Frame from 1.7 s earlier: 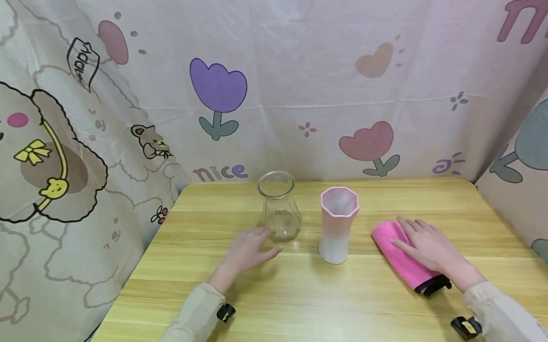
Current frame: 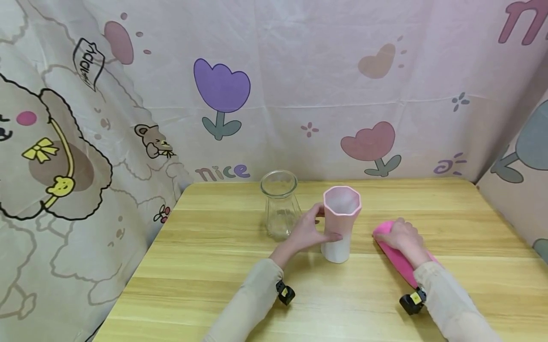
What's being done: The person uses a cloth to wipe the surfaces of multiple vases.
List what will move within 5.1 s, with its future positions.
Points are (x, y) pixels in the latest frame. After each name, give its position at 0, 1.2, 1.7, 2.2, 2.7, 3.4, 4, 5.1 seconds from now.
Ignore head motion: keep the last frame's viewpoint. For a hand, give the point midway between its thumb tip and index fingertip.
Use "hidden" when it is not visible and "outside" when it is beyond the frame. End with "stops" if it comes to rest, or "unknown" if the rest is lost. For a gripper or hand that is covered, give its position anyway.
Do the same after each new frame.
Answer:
pink cloth with black trim: (404, 256) (404, 255) (384, 241) (371, 234) (366, 233) (370, 231) (374, 243) (386, 261)
right hand: (385, 234) (377, 230) (362, 218) (361, 211) (359, 209) (357, 213) (353, 223) (342, 246)

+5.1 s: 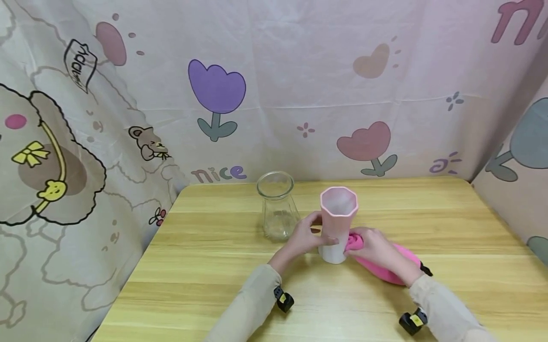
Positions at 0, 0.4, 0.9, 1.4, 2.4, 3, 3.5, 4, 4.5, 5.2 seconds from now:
pink cloth with black trim: (384, 261) (384, 248) (370, 233) (373, 244) (386, 259) (384, 245) stops
right hand: (339, 246) (353, 226) (353, 214) (348, 226) (340, 248) (358, 221) stops

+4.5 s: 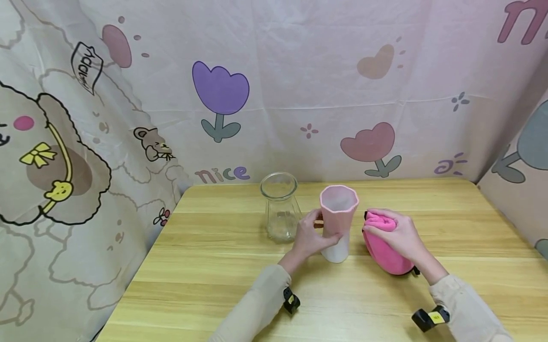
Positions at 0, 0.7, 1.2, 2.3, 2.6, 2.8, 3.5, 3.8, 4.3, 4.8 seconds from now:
pink cloth with black trim: (386, 246) (385, 247) (385, 248) (371, 231) (372, 248) (371, 240) (373, 252) (386, 263) (383, 234) (371, 234)
right hand: (364, 220) (363, 222) (361, 221) (351, 211) (346, 226) (349, 218) (344, 231) (340, 247) (361, 209) (350, 213)

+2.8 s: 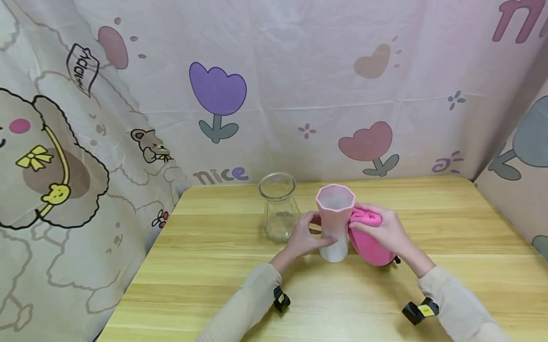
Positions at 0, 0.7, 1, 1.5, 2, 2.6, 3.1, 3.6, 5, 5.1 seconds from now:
pink cloth with black trim: (370, 238) (372, 251) (385, 261) (381, 233) (370, 233) (370, 237) (375, 244) (376, 254) (388, 252) (388, 252)
right hand: (348, 217) (342, 230) (339, 246) (359, 208) (349, 212) (348, 216) (344, 225) (339, 238) (357, 227) (357, 227)

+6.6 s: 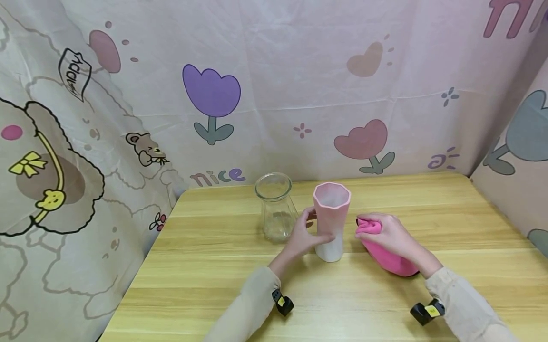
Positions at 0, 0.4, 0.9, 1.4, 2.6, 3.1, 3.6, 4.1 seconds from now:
pink cloth with black trim: (385, 250) (382, 245) (367, 219) (369, 248) (377, 256) (377, 240) (364, 228) (368, 245)
right hand: (354, 227) (353, 220) (349, 195) (339, 225) (334, 243) (348, 218) (346, 204) (340, 221)

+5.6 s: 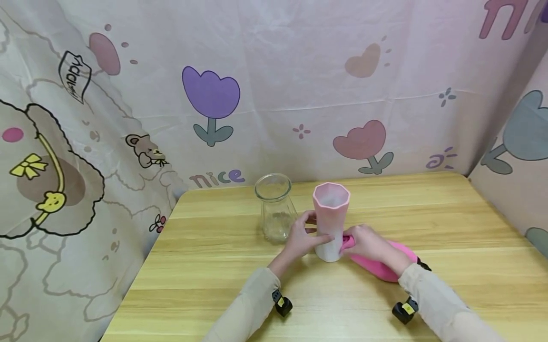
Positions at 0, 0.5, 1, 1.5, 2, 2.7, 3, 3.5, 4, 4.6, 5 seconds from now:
pink cloth with black trim: (381, 258) (383, 250) (382, 248) (384, 249) (385, 249) (384, 251) (383, 252) (375, 236) (363, 224) (368, 236) (366, 248)
right hand: (334, 249) (351, 226) (352, 223) (354, 222) (356, 222) (354, 226) (352, 226) (353, 209) (347, 199) (341, 214) (334, 227)

